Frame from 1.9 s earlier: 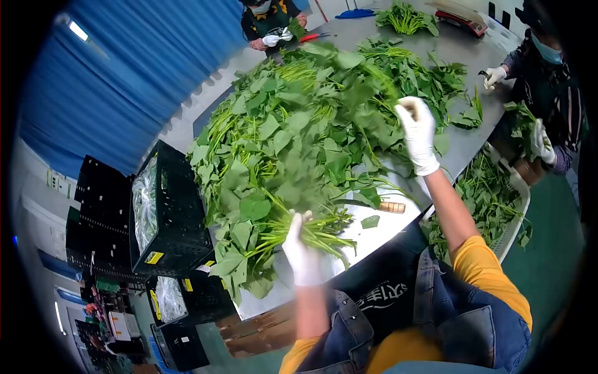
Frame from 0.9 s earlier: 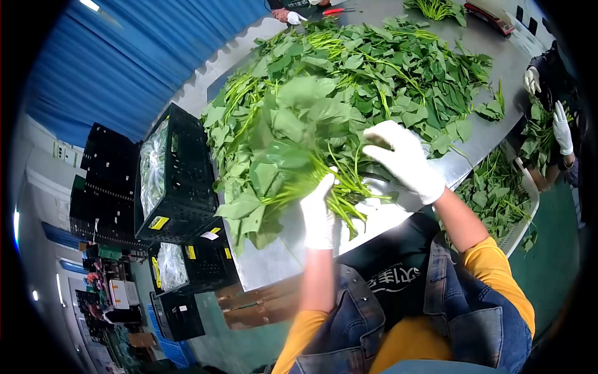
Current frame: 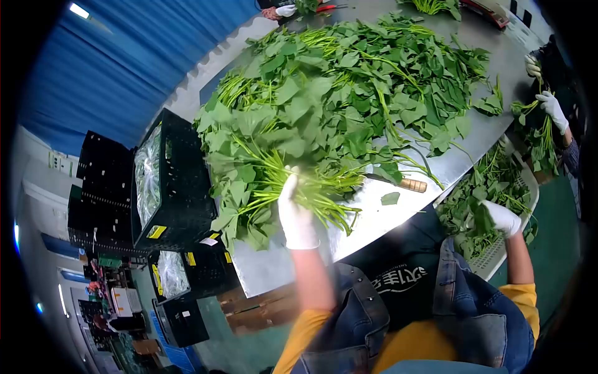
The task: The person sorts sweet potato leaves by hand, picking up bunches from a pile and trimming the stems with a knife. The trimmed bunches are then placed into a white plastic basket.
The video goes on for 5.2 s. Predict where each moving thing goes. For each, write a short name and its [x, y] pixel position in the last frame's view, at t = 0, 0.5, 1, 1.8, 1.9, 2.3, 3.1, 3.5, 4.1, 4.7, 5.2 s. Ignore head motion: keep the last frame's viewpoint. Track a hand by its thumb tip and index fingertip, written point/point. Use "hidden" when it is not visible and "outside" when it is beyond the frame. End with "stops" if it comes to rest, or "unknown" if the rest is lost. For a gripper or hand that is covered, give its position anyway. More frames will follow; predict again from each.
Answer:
bunch of sweet potato leaves: [276, 182] [297, 187] [283, 189] [306, 183] [313, 179] [240, 212] [278, 203] [286, 190] [295, 181] [327, 176] [255, 206]
left hand: [296, 180]/[293, 169] [314, 189]/[315, 179] [317, 188]/[314, 177] [359, 188]/[354, 182] [364, 191]/[358, 179] [268, 198]/[270, 195] [303, 194]/[305, 187] [322, 182]/[317, 176] [349, 187]/[345, 181] [364, 185]/[360, 179] [281, 198]/[280, 189]
right hand: [478, 217]/[474, 218] [406, 138]/[407, 130] [380, 140]/[383, 134] [377, 193]/[375, 196] [387, 195]/[386, 197] [416, 153]/[411, 139] [400, 88]/[403, 78] [372, 149]/[362, 153] [354, 186]/[356, 181] [373, 193]/[371, 168] [479, 186]/[477, 174]

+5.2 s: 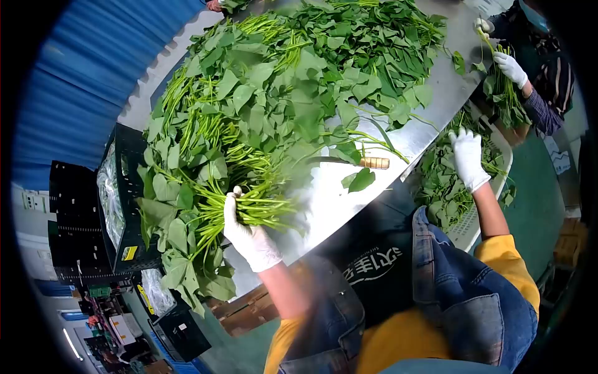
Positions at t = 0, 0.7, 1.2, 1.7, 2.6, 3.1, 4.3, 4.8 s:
bunch of sweet potato leaves: [207, 213] [228, 206] [255, 172] [251, 181] [221, 188] [239, 175] [236, 184] [258, 144]
left hand: [233, 200]/[231, 190] [249, 198]/[250, 187] [301, 168]/[290, 158] [304, 176]/[297, 165] [252, 175]/[252, 163] [302, 171]/[295, 162] [274, 176]/[271, 169] [301, 194]/[284, 181]
right hand: [447, 156]/[443, 143] [406, 118]/[399, 124] [352, 161]/[348, 174] [348, 173]/[344, 184] [441, 188]/[445, 184] [316, 213]/[292, 162] [289, 214]/[281, 190] [303, 178]/[287, 162]

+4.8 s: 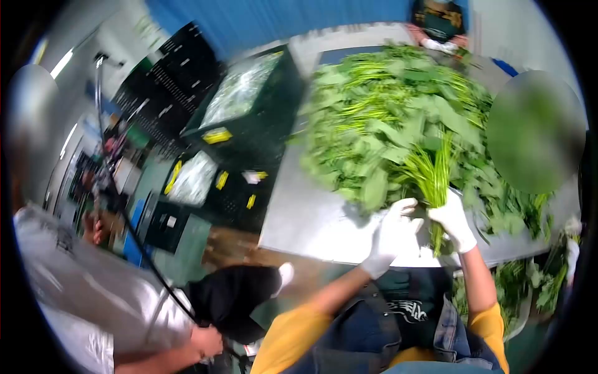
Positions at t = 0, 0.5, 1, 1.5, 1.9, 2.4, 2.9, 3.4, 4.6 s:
bunch of sweet potato leaves: [420, 164] [393, 168] [355, 229] [390, 249] [424, 243] [467, 281] [472, 298] [477, 303] [410, 205]
curved knife with wooden handle: [458, 235] [458, 235] [458, 235] [457, 242] [505, 266] [504, 272] [504, 278] [449, 348] [445, 233]
left hand: [418, 220]/[414, 202] [428, 213]/[439, 199] [370, 202]/[369, 185] [410, 214]/[411, 206] [439, 217]/[441, 216] [490, 256]/[489, 255] [491, 278]/[487, 273] [507, 280]/[511, 275] [447, 218]/[448, 218]
right hand: [429, 211]/[427, 192] [419, 243]/[418, 221] [433, 236]/[442, 224] [454, 242]/[457, 237] [497, 279]/[506, 277] [509, 308]/[516, 303] [496, 289]/[499, 288] [443, 352]/[441, 357] [452, 225]/[457, 214]

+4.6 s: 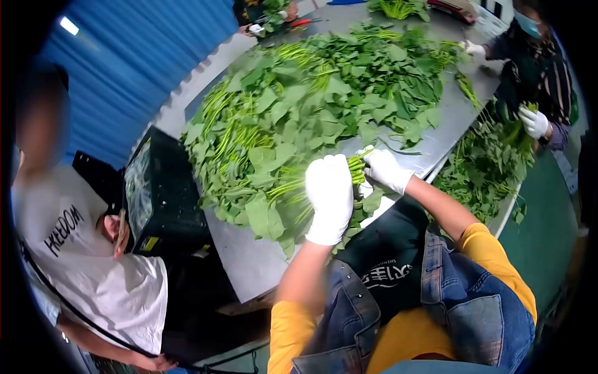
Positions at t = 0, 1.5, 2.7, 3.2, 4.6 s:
bunch of sweet potato leaves: [299, 187] [267, 178] [367, 139] [411, 72] [406, 30]
curved knife with wooden handle: [366, 178] [350, 156] stops
left hand: [341, 170]/[341, 169] [327, 186]/[325, 183] [393, 194]/[408, 177] [417, 176]/[419, 157] [425, 167]/[423, 149]
right hand: [365, 167]/[362, 155] [426, 188]/[420, 172] [392, 159]/[376, 156] [429, 83]/[419, 90] [392, 40]/[390, 33]

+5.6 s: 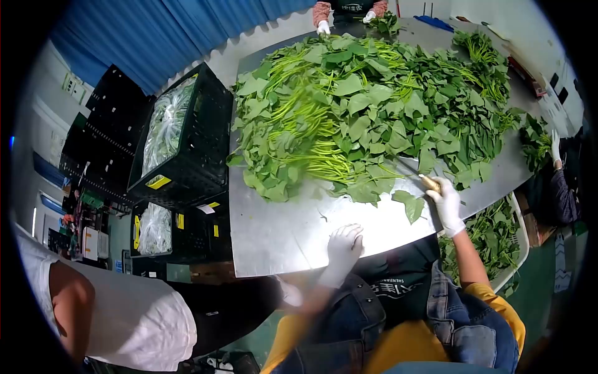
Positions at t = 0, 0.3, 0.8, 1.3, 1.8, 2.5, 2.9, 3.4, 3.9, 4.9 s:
curved knife with wooden handle: [420, 177] [422, 175] [302, 228] [310, 222] [297, 214] [291, 214] stops
loose clump of sweet potato leaves: hidden hidden hidden hidden hidden hidden [378, 84] [378, 84] [366, 81] [415, 105]
left hand: [360, 238]/[361, 230] [378, 233]/[377, 221] [312, 229]/[319, 227] [320, 231]/[317, 233] [293, 229]/[285, 224] [319, 235]/[311, 220] [357, 240]/[341, 226] [352, 241]/[344, 225] [350, 242]/[343, 229] [350, 241]/[346, 230]
right hand: [430, 192]/[436, 179] [429, 201]/[434, 188] [370, 196]/[373, 172] [488, 240]/[489, 231] [451, 168]/[468, 145] [463, 155]/[476, 126] [364, 150]/[352, 110] [382, 116]/[353, 88] [386, 97]/[363, 81] [447, 47]/[433, 34]

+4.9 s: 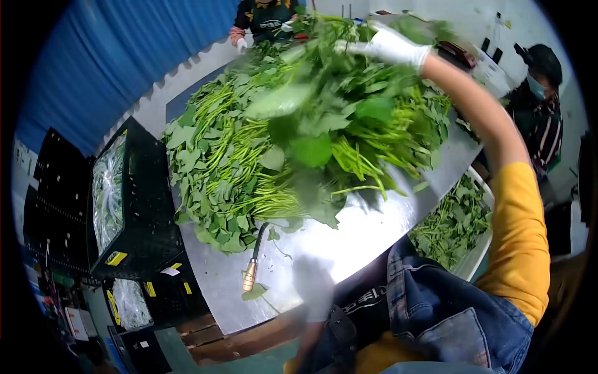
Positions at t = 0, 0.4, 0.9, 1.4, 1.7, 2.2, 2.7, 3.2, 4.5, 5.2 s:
loose clump of sweet potato leaves: [350, 117] [367, 149] [394, 156] stops
small bunch of sweet potato leaves: hidden hidden [387, 239] [385, 222] [362, 206] [303, 179] [284, 175] [272, 182] [331, 188] [337, 187]
left hand: [322, 270]/[314, 260] [327, 268]/[317, 256] [366, 258]/[361, 246] [386, 266]/[382, 251] [358, 239]/[354, 232] [293, 194]/[295, 203] [285, 202]/[287, 201] [288, 203]/[299, 195] [348, 209]/[355, 210] [357, 214]/[363, 212]
right hand: [376, 48]/[359, 38] [413, 141]/[406, 125] [403, 201]/[392, 179] [413, 189]/[414, 174] [433, 206]/[433, 196] [394, 220]/[392, 212] [348, 194]/[337, 202] [373, 179]/[371, 159] [415, 246]/[411, 248] [399, 223]/[396, 229]

